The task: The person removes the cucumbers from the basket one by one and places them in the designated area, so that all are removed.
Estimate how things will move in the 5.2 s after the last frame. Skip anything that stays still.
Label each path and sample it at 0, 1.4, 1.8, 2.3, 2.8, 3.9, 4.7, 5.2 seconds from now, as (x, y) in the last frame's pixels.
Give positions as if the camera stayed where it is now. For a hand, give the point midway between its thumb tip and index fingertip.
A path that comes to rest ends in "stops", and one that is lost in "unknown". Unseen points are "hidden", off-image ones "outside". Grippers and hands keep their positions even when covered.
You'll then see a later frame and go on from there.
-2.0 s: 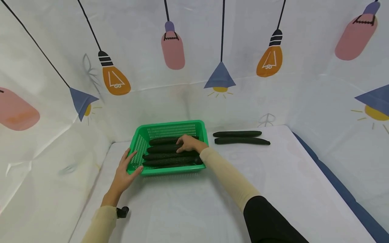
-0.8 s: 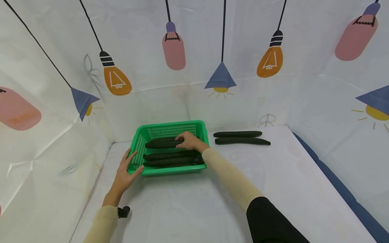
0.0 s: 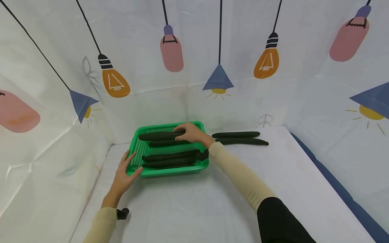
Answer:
dark green cucumber: (165, 136) (183, 130) (188, 129) (196, 129) (209, 130) (237, 142) (240, 147) (240, 147)
right hand: (174, 136) (193, 130) (198, 129) (207, 130) (222, 131) (248, 143) (249, 148) (250, 148)

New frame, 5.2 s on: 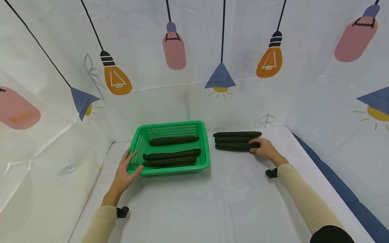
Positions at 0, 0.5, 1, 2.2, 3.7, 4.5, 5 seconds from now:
right hand: (252, 148) (252, 148) (253, 147) (220, 133) (169, 138) (173, 147) (175, 152)

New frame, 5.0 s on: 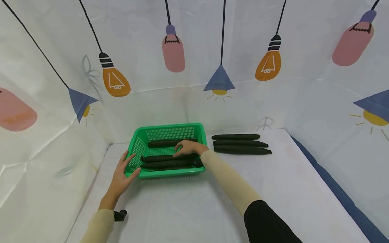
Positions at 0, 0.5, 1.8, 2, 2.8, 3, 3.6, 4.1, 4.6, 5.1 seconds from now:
long dark green cucumber: (170, 157) (170, 157) (167, 143) (169, 142) (181, 139) (189, 139) (216, 136) (236, 140) (241, 148) (243, 154)
right hand: (173, 154) (175, 157) (172, 144) (174, 142) (197, 140) (206, 140) (232, 139) (252, 144) (255, 152) (253, 157)

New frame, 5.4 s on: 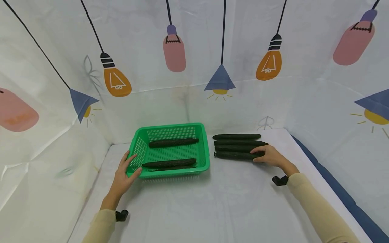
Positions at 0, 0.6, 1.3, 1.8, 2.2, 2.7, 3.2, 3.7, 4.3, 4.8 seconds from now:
right hand: (254, 158) (254, 158) (255, 157) (254, 158) (253, 158) (254, 157) (247, 148) (231, 139) (202, 131) (182, 130)

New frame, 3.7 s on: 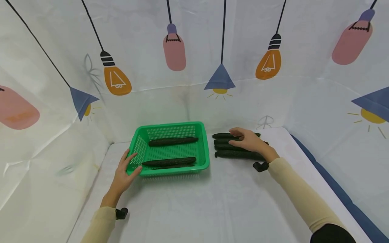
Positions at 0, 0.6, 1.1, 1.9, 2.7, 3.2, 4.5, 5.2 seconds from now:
right hand: (231, 138) (202, 130) (182, 129) (168, 140) (172, 151) (172, 159) (174, 159) (175, 156)

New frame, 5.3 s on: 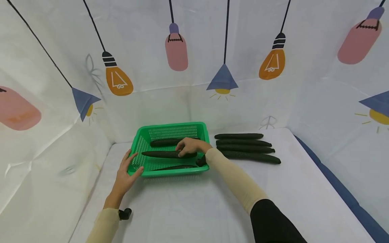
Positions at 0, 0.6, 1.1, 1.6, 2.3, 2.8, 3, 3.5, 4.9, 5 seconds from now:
tapered dark green cucumber: (170, 155) (168, 143) (179, 151) (200, 160) (236, 167) (241, 167) (242, 166) (246, 163) stops
right hand: (176, 155) (179, 145) (196, 153) (216, 163) (251, 173) (258, 172) (258, 170) (262, 169) (259, 164) (257, 163)

